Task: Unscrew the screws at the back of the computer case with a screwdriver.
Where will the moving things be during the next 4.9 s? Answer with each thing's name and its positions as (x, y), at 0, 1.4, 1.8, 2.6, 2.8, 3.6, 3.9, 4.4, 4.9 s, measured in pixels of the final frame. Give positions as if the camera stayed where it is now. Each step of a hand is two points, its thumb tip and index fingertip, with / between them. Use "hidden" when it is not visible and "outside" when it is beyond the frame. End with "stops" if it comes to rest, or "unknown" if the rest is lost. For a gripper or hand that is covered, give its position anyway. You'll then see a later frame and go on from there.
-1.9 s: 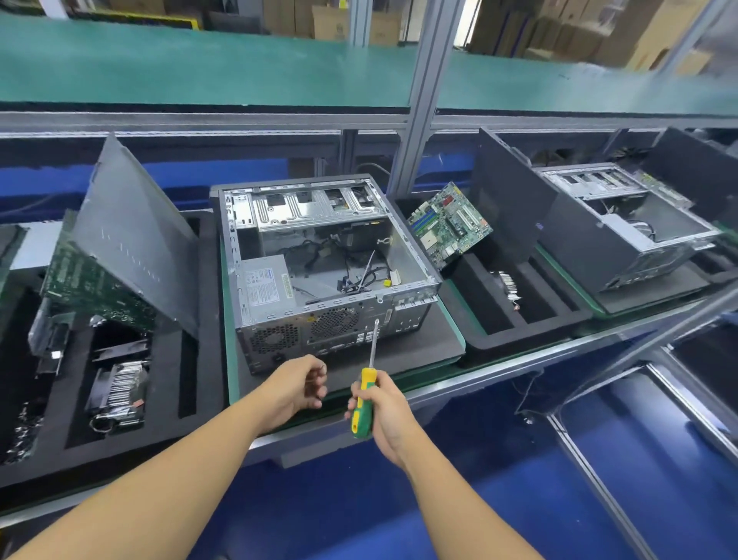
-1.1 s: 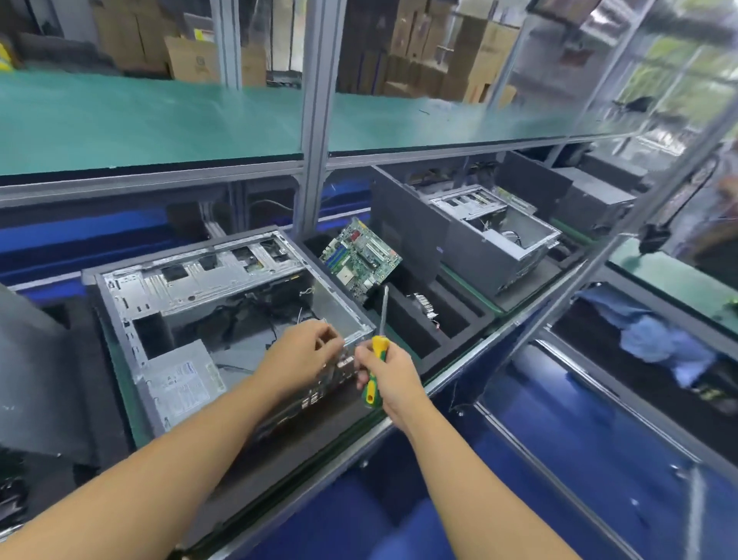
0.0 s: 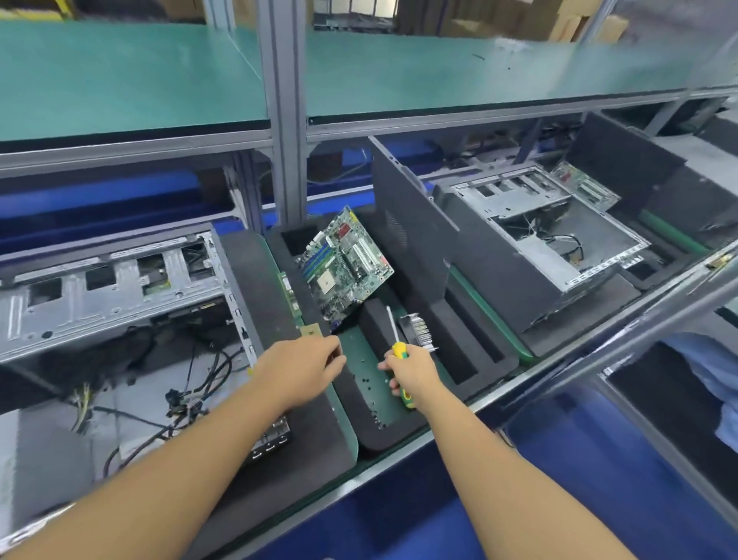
green and yellow screwdriver: (401, 352) outside outside outside outside outside outside outside outside
left hand: (342, 352)/(335, 360) outside/(10, 497) outside outside outside outside outside/(9, 496) outside/(11, 496) outside/(13, 494)
right hand: (391, 358)/(386, 361) outside outside outside outside outside outside outside outside

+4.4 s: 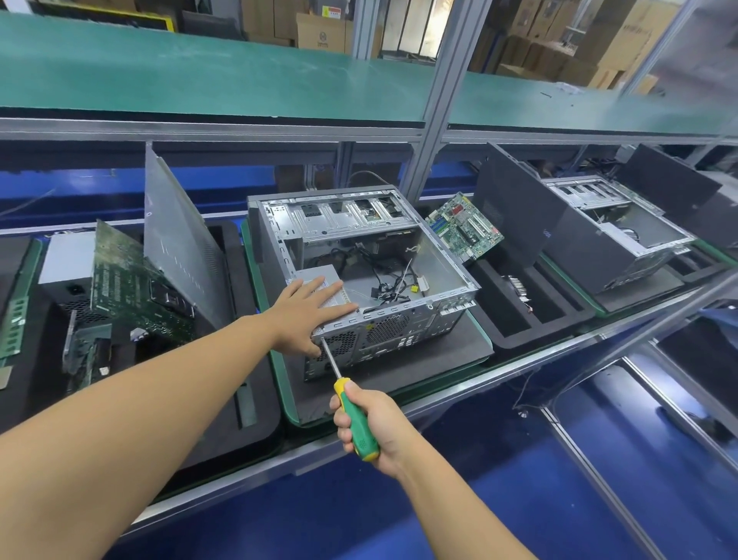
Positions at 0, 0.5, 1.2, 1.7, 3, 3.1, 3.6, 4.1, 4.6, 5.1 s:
right hand: (344, 383)/(334, 407) (341, 385)/(328, 407) (338, 392)/(342, 404) (340, 399)/(321, 411) (336, 395)/(337, 397) (341, 390)/(328, 403) (335, 399)/(341, 405) (336, 400)/(342, 407) (346, 389)/(323, 411) (345, 388)/(335, 405)

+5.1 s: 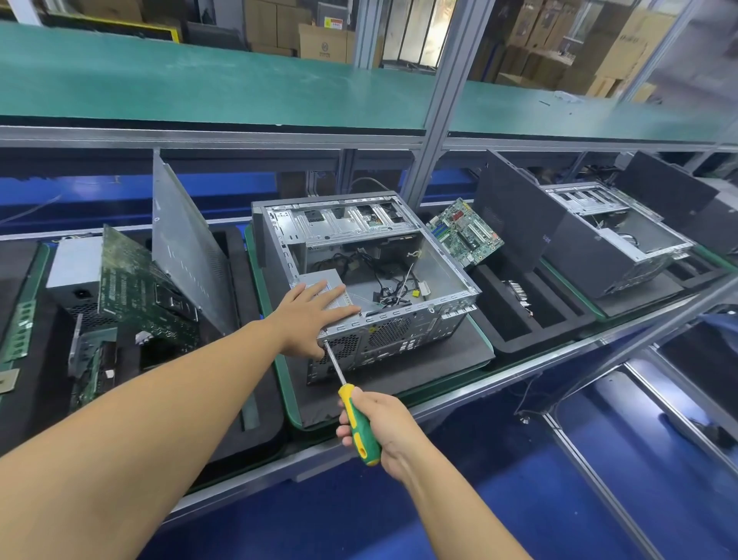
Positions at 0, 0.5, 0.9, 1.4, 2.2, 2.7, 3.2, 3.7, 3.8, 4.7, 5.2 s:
right hand: (348, 390)/(338, 407) (344, 400)/(324, 413) (341, 391)/(331, 408) (346, 401)/(329, 413) (351, 399)/(329, 413) (341, 402)/(348, 403) (341, 401)/(345, 400) (346, 400)/(333, 402) (344, 398)/(341, 398) (339, 401)/(346, 396) (348, 405)/(346, 395)

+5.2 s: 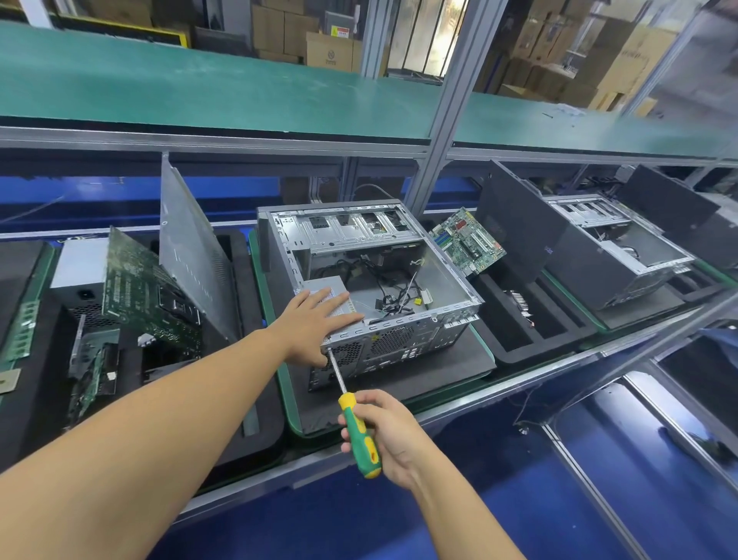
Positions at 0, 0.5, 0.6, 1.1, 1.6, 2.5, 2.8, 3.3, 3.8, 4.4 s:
green and yellow screwdriver: (351, 409) (353, 408) (352, 409) (352, 407) (356, 406) (354, 403) (357, 404) (380, 393) (425, 350) (473, 329)
left hand: (323, 357)/(361, 309) (323, 357)/(361, 309) (322, 357)/(361, 310) (320, 360)/(352, 304) (320, 356)/(323, 374) (343, 355)/(345, 363) (338, 352)/(339, 355) (329, 365)/(330, 372) (408, 337)/(395, 365) (415, 291)/(405, 286)
right hand: (351, 413)/(348, 403) (352, 407)/(344, 409) (355, 412)/(338, 414) (348, 406)/(349, 402) (344, 415)/(351, 401) (361, 410)/(350, 414) (363, 411)/(354, 413) (369, 398)/(368, 397) (398, 352)/(400, 348) (463, 342)/(464, 341)

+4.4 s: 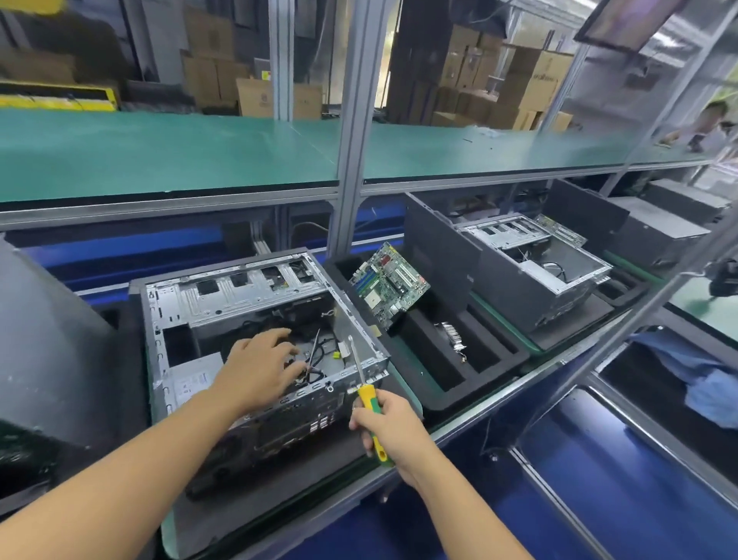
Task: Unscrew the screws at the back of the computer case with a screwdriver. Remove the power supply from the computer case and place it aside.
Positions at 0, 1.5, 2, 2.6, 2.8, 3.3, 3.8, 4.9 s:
green and yellow screwdriver: (368, 397) (423, 327) (318, 305) (262, 335) (260, 345) (268, 314) stops
left hand: (303, 360)/(298, 352) (273, 366)/(275, 376) (241, 367)/(236, 358) (222, 359)/(218, 353) (224, 361)/(218, 357) (252, 417)/(225, 350) (216, 446)/(219, 365) (223, 413)/(197, 349)
right hand: (353, 418)/(355, 415) (406, 339)/(408, 348) (315, 327)/(316, 325) (292, 350)/(285, 340) (281, 360)/(278, 345) (226, 378)/(206, 347) (222, 401)/(198, 349) (230, 421)/(182, 351)

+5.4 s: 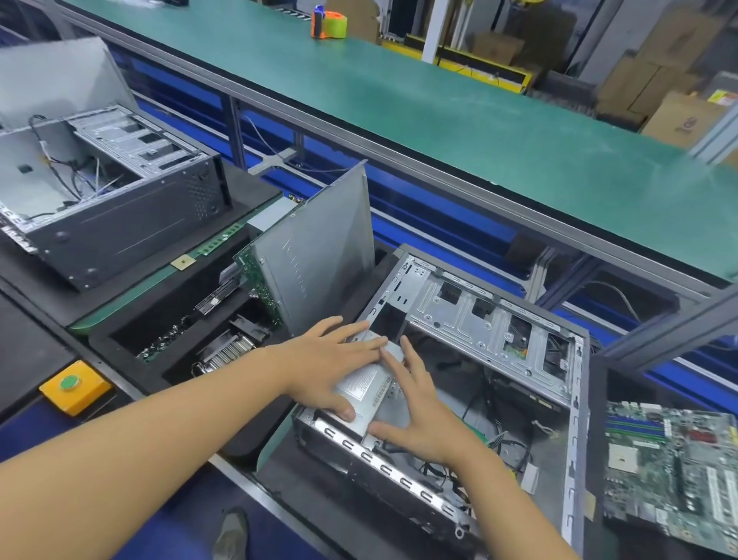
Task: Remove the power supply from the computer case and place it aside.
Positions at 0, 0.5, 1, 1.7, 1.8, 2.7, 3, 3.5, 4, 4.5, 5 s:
grey metal power supply: (366, 387) (361, 384) (361, 370) (369, 367) (366, 364) (369, 367) (371, 376) (380, 378) (391, 379) (424, 386) (475, 368)
left hand: (357, 415)/(387, 347) (336, 412)/(387, 339) (387, 349)/(374, 291) (365, 315)/(368, 310) (362, 315)/(368, 310) (362, 322)/(367, 310) (361, 322)/(367, 309) (368, 332)/(368, 310) (370, 333)/(383, 308) (408, 334)/(414, 347) (431, 311)/(420, 339)
right hand: (361, 432)/(380, 345) (347, 427)/(382, 327) (352, 413)/(382, 308) (344, 406)/(377, 328) (337, 399)/(373, 320) (352, 408)/(375, 323) (349, 422)/(379, 336) (358, 425)/(387, 334) (367, 422)/(393, 328) (447, 403)/(468, 325) (521, 383)/(497, 346)

